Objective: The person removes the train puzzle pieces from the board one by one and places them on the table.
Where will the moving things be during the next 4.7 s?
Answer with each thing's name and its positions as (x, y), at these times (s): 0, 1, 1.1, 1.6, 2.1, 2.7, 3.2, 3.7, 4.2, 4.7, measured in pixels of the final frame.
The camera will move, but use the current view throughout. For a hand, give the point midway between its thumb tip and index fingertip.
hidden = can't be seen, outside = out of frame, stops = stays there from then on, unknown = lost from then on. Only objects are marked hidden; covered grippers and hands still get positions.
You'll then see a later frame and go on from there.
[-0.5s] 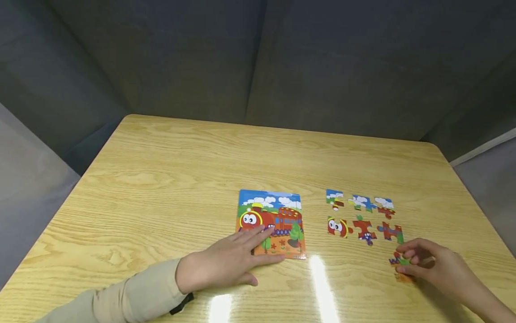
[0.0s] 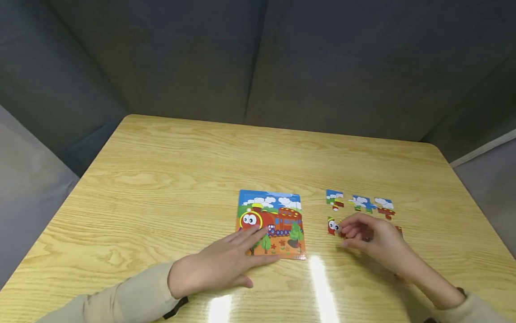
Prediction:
edge puzzle piece with purple wheels and narrow tree: (272, 243) (271, 242) (271, 242) (272, 240) (307, 238) (362, 257) (369, 264) stops
right hand: (345, 234) (284, 237) (284, 236) (283, 235) (316, 235) (370, 250) (377, 257) (374, 253) (300, 230) (269, 228)

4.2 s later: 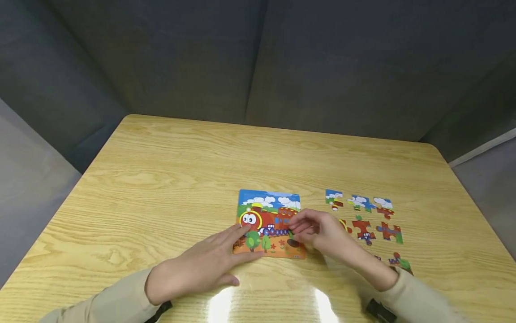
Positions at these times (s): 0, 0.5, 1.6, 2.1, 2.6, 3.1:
corner puzzle piece with red train front and round tree: (248, 241) (248, 241) (247, 241) (248, 240) (288, 241) (335, 256)
right hand: (299, 230) (268, 227) (257, 228) (253, 232) (292, 233) (336, 244)

